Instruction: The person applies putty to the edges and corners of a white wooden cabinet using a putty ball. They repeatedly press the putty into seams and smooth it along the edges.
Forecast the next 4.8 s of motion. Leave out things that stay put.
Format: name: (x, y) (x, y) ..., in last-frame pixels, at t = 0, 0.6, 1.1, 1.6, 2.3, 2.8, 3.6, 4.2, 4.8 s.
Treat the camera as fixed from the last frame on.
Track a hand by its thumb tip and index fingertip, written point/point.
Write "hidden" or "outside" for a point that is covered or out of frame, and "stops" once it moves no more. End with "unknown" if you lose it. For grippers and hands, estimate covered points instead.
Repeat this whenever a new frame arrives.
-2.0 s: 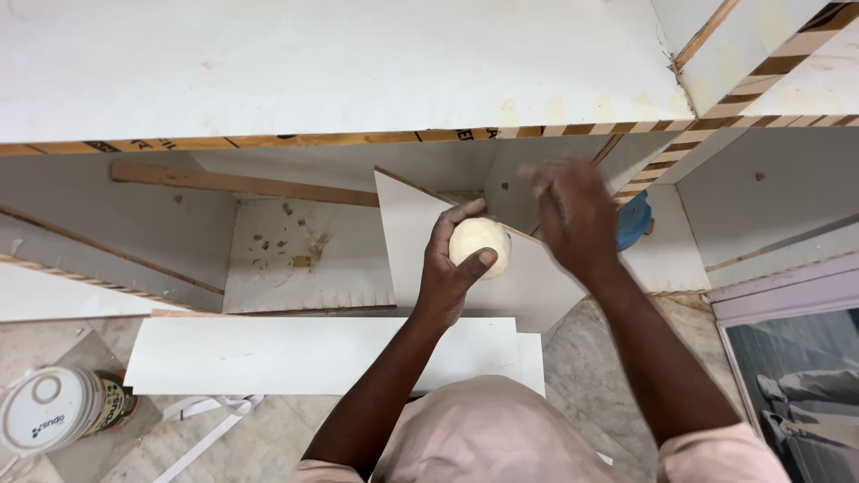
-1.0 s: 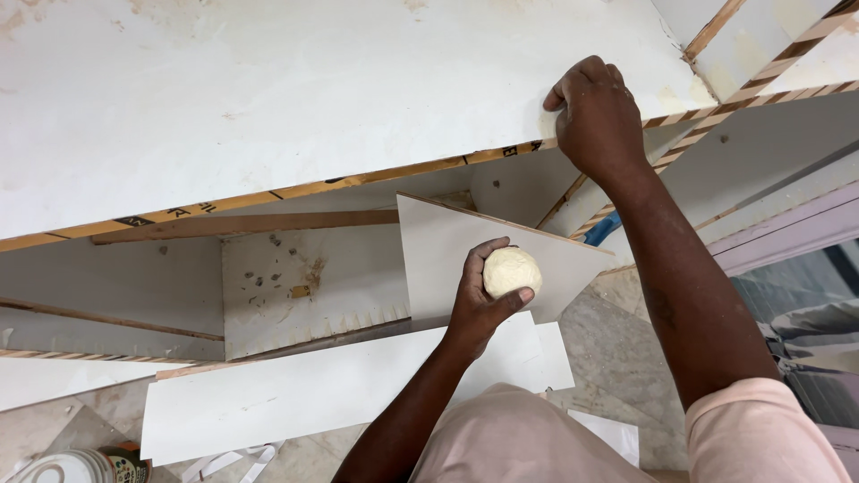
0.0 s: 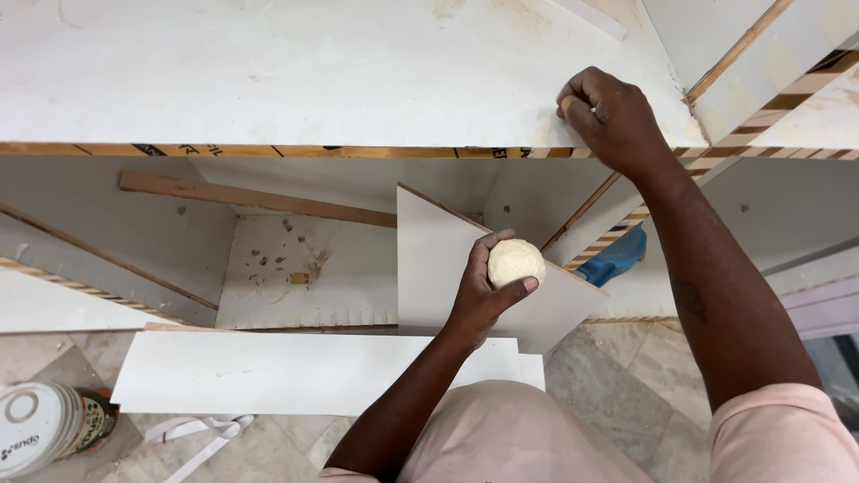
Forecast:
cream-colored ball: (515, 266) (518, 272) (498, 265) (473, 241) (465, 239) (496, 231) (501, 234) (510, 238) (511, 241)
strip of masking tape: (548, 134) (538, 146) (535, 174) (524, 173) (506, 247) (532, 228) (532, 237) (540, 237) (540, 249)
left hand: (532, 281)/(510, 234) (540, 285)/(511, 240) (507, 266)/(486, 231) (458, 243)/(456, 209) (447, 245)/(445, 210) (496, 259)/(479, 205) (483, 225)/(491, 217) (491, 231)/(501, 224) (484, 217)/(494, 211)
right hand: (566, 106)/(571, 109) (538, 136)/(540, 133) (533, 198)/(535, 195) (521, 199)/(518, 185) (508, 261)/(510, 258) (559, 237)/(547, 236) (546, 247)/(533, 246) (533, 248)/(535, 244) (535, 257)/(527, 227)

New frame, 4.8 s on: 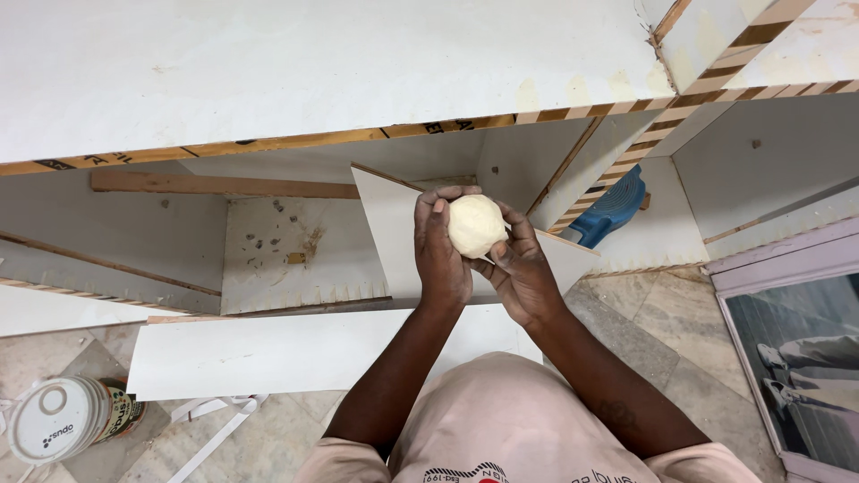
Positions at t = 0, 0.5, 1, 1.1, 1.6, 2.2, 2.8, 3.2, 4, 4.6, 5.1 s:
cream-colored ball: (475, 225) (488, 222) (506, 223) (507, 224) (505, 241) (509, 244) (497, 253) (478, 248) (490, 247) stops
left hand: (440, 203)/(454, 194) (494, 228)/(474, 183) (502, 253)/(484, 182) (503, 251)/(486, 181) (510, 231)/(495, 208) (480, 218)/(492, 210) (459, 213)/(484, 190) (441, 219)/(479, 208) (470, 236)/(489, 213) stops
right hand: (501, 242)/(496, 205) (524, 231)/(508, 211) (545, 231)/(522, 205) (543, 232)/(522, 206) (535, 248)/(524, 214) (562, 232)/(525, 216) (529, 227)/(515, 220) (564, 161)/(559, 136) (570, 72)/(552, 66) (559, 88)/(549, 88) (560, 70)/(550, 76)

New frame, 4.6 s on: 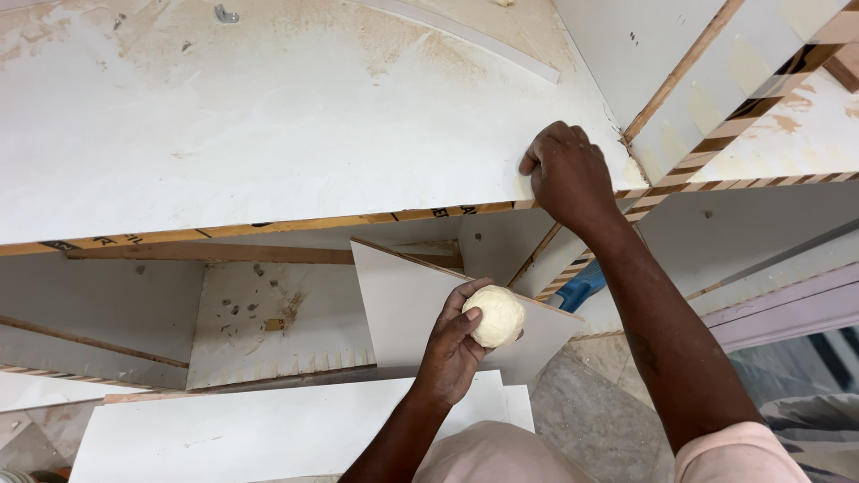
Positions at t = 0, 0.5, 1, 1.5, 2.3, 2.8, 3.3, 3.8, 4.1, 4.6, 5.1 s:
cream-colored ball: (493, 317) (494, 314) (492, 311) (494, 312) (496, 313) (487, 254) (482, 249) (473, 255) (474, 263) (467, 260) (497, 275)
strip of masking tape: (522, 192) (522, 192) (522, 192) (522, 192) (522, 192) (519, 197) (520, 217) (508, 215) (488, 216) (555, 279) (508, 279)
left hand: (476, 310)/(487, 283) (476, 307)/(488, 279) (475, 304)/(485, 277) (478, 306)/(488, 280) (480, 303)/(491, 280) (472, 247)/(478, 211) (464, 239)/(477, 207) (445, 244)/(460, 213) (444, 259)/(459, 224) (447, 273)/(448, 225) (491, 292)/(483, 243)
right hand: (543, 172)/(535, 172) (545, 159)/(536, 163) (534, 166)/(535, 161) (527, 165)/(528, 161) (536, 162)/(535, 148) (518, 183)/(520, 178) (528, 237)/(528, 233) (515, 241)/(506, 226) (494, 261)/(490, 245) (596, 288)/(587, 284) (547, 284)/(535, 285)

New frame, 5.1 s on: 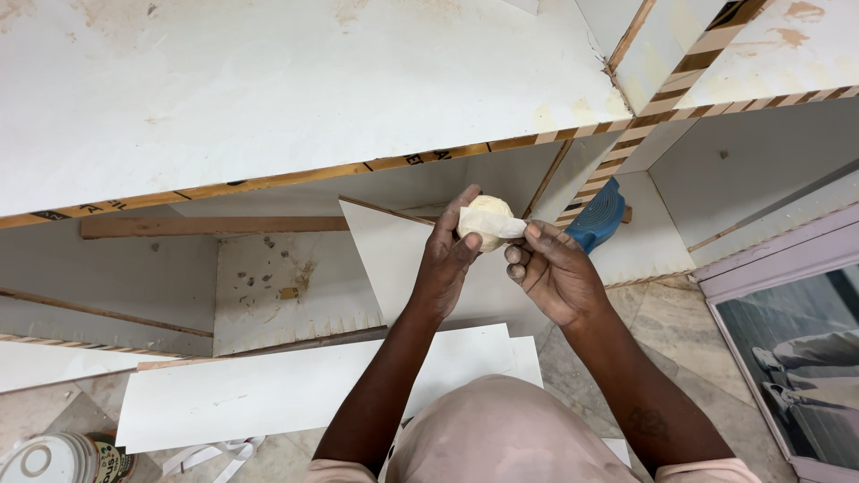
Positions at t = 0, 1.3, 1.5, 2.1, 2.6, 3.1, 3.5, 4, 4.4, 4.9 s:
cream-colored ball: (485, 223) (509, 229) (524, 228) (592, 241) (603, 243) (523, 221) (514, 216) (515, 210) (518, 219) (516, 227)
strip of masking tape: (494, 224) (532, 235) hidden hidden hidden hidden hidden hidden hidden hidden
left hand: (476, 237)/(472, 192) (486, 217)/(501, 207) (502, 214)/(517, 205) (559, 211)/(556, 181) (606, 226)/(600, 199) (548, 219)/(504, 165) (536, 213)/(505, 165) (542, 217)/(506, 171) (559, 247)/(490, 191) (556, 261)/(497, 205)
right hand: (536, 228)/(524, 231) (540, 241)/(537, 240) (555, 239)/(548, 242) (635, 256)/(601, 215) (602, 280)/(616, 232) (600, 137)/(587, 133) (578, 117)/(573, 116) (582, 119)/(572, 117) (581, 122)/(570, 112) (577, 122)/(569, 109)

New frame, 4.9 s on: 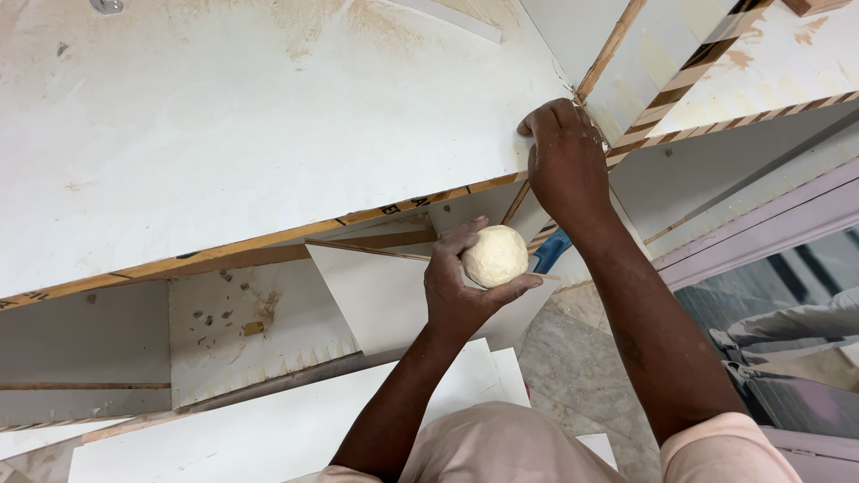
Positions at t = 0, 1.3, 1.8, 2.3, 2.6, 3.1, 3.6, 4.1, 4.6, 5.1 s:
cream-colored ball: (494, 256) (497, 257) (494, 261) (487, 262) (494, 254) (486, 248) (473, 246) (486, 253) (467, 245) (489, 243)
strip of masking tape: (518, 158) (518, 158) (518, 158) (531, 152) (520, 156) (523, 171) (512, 192) (499, 191) (532, 229) (507, 249)
left hand: (537, 285)/(473, 236) (540, 284)/(470, 238) (538, 283)/(474, 238) (509, 263)/(484, 220) (504, 271)/(484, 221) (510, 270)/(483, 216) (439, 228)/(467, 215) (456, 233)/(481, 222) (419, 242)/(471, 223) (492, 260)/(493, 222)
right hand: (541, 141)/(532, 130) (548, 139)/(533, 128) (538, 137)/(531, 126) (542, 132)/(550, 128) (523, 152)/(523, 130) (536, 174)/(534, 170) (528, 208)/(513, 188) (515, 209)/(505, 192) (561, 248)/(551, 246) (535, 260)/(520, 257)

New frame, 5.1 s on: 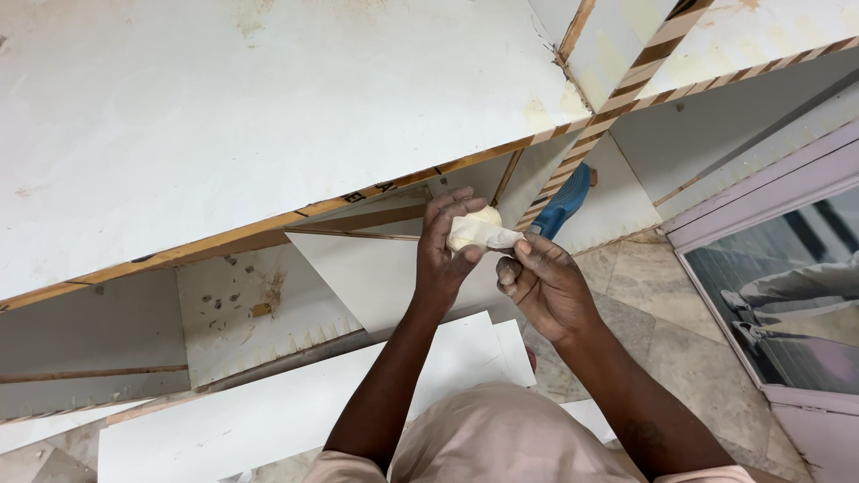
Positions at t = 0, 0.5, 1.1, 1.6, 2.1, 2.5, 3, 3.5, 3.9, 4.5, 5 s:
cream-colored ball: (474, 229) (471, 225) (473, 225) (474, 238) (491, 240) (495, 255) (471, 254) (490, 252) (493, 259) stops
strip of masking tape: (491, 236) (498, 235) (511, 226) hidden hidden hidden hidden hidden hidden hidden hidden
left hand: (476, 249)/(480, 205) (452, 216)/(469, 202) (458, 226)/(461, 204) (440, 226)/(441, 200) (437, 206)/(451, 185) (480, 223)/(499, 196) (433, 205)/(480, 204) (462, 218)/(488, 214) (474, 222)/(492, 219) stops
right hand: (526, 245)/(510, 242) (523, 242)/(509, 242) (507, 231)/(503, 225) (510, 247)/(489, 212) (527, 243)/(519, 216) (518, 250)/(503, 246) (477, 228)/(479, 216) (568, 86)/(554, 79) (565, 79)/(554, 79) (567, 89)/(553, 94) (572, 86)/(556, 83)

